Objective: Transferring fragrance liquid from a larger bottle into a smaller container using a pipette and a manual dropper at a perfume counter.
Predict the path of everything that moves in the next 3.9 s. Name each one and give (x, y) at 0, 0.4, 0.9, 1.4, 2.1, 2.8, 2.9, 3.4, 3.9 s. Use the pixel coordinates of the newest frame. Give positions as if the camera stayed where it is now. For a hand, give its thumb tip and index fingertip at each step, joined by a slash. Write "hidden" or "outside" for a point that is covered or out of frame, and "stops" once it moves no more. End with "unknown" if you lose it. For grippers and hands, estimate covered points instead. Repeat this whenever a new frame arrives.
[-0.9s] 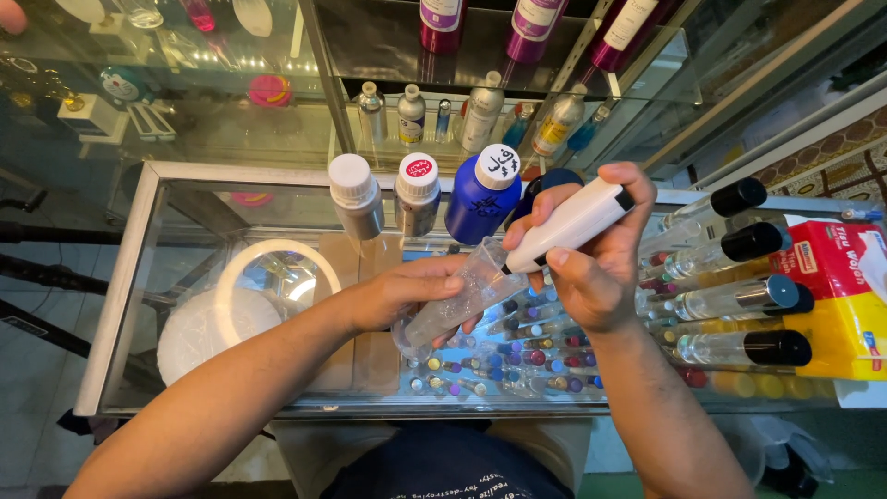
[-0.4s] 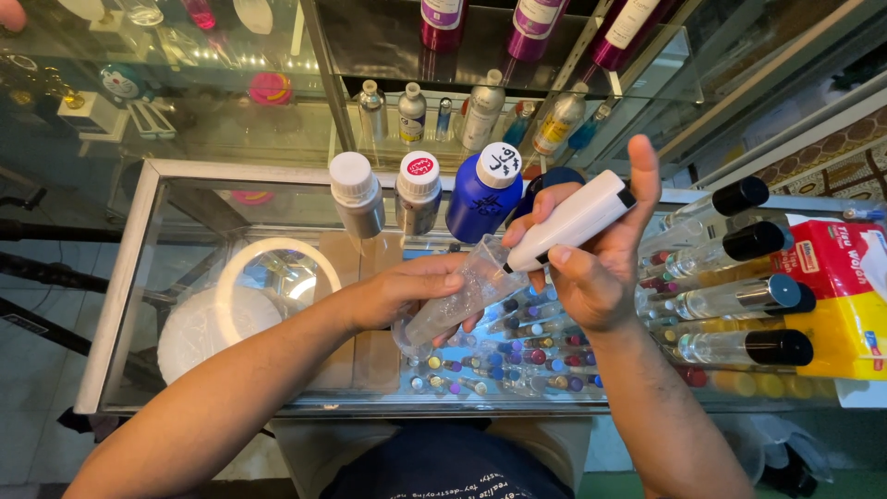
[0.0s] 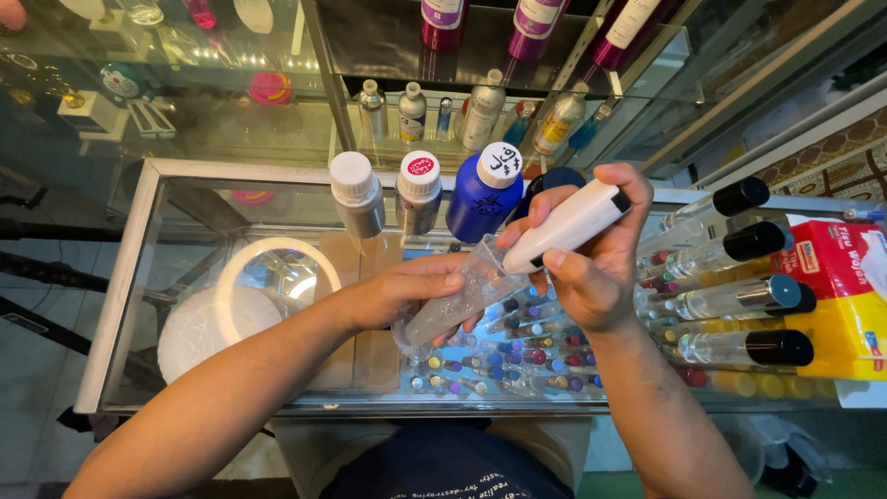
white handheld electric mixer: (565, 227) (561, 229) (567, 226) (605, 212) (565, 228) (570, 226) (575, 222) (596, 216) (570, 227)
right hand: (554, 251)/(598, 179) (548, 253)/(594, 185) (555, 248)/(600, 183) (594, 232)/(648, 169) (553, 250)/(598, 187) (557, 249)/(605, 185) (564, 246)/(613, 182) (584, 241)/(637, 177) (557, 251)/(603, 189)

